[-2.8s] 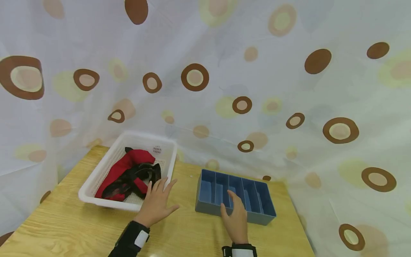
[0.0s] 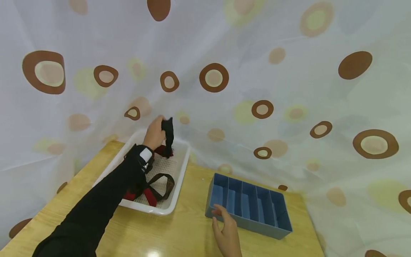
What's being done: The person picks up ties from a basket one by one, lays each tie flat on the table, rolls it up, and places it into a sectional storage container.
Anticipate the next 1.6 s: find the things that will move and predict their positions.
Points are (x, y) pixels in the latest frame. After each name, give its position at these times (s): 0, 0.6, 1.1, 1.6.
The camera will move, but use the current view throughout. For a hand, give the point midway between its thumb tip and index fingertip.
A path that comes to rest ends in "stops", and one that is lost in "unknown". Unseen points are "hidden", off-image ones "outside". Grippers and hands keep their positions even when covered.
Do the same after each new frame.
red tie: (159, 151) (158, 150) (147, 165) (147, 165)
dark green-black tie: (168, 136) (162, 167) (168, 165) (168, 165)
left hand: (171, 128) (164, 145) (171, 183) unknown

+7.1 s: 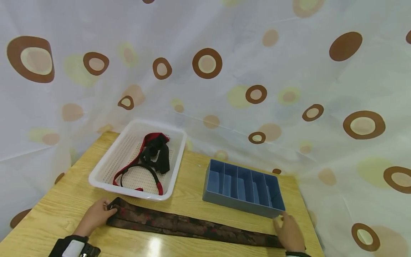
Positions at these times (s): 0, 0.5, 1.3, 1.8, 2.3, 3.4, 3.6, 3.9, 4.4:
brown patterned tie: (193, 228) (207, 230) (210, 230) (206, 230) (207, 229) (206, 229) (209, 229) (211, 231) (216, 232)
left hand: (122, 205) (134, 210) (141, 215) (133, 210) (145, 210) (151, 209) (157, 209) (167, 211) (176, 217)
right hand: (275, 215) (151, 224) (142, 218) (141, 221) (147, 221) (156, 214) (162, 215) (168, 216) (177, 219)

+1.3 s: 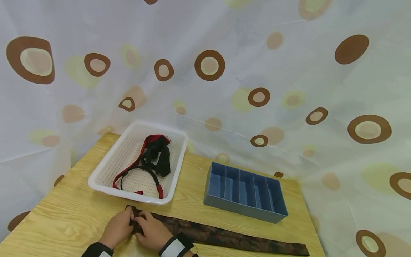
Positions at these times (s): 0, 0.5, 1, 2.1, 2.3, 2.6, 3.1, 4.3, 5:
brown patterned tie: (211, 235) (207, 235) (208, 234) (207, 234) (210, 234) (213, 235) (217, 237) (217, 236) (227, 239)
left hand: (140, 219) (132, 214) (145, 214) (151, 213) (157, 213) (168, 215) (177, 221) (172, 220) (194, 228)
right hand: (142, 222) (141, 224) (147, 225) (156, 218) (162, 218) (169, 220) (177, 223) (179, 227) (194, 233)

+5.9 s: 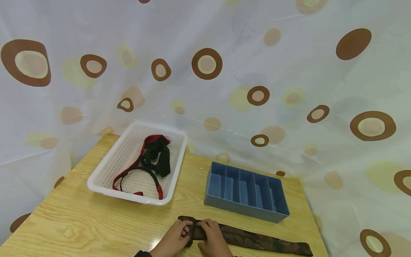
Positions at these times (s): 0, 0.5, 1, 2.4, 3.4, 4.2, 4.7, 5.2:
right hand: (202, 230) (201, 227) (193, 228) (196, 228) (198, 230) (204, 230) unknown

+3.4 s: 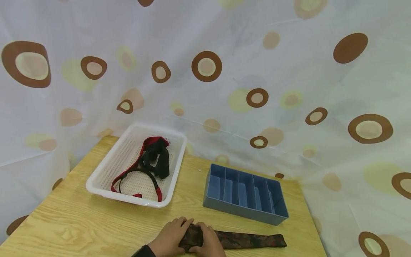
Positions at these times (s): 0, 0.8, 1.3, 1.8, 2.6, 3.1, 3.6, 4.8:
brown patterned tie: (228, 240) (230, 239) (237, 240) (239, 240) (223, 233) (209, 230) (201, 230) (212, 232)
left hand: (196, 232) (205, 236) (214, 234) (225, 238) (207, 230) (202, 230) (195, 224) (209, 230)

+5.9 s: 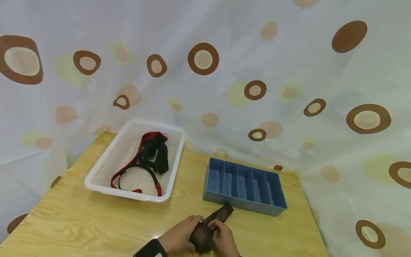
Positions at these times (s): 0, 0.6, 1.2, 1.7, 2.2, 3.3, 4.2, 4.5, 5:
brown patterned tie: (206, 231) (205, 231) (207, 234) (212, 226) (209, 239) (204, 237) (203, 241) (208, 232) (207, 234)
left hand: (207, 231) (210, 226) (211, 230) (213, 232) (211, 238) (215, 217) (210, 219) (215, 224) (212, 229)
right hand: (216, 227) (209, 227) (206, 230) (206, 234) (212, 232) (210, 233) (208, 235) (210, 225) (207, 221)

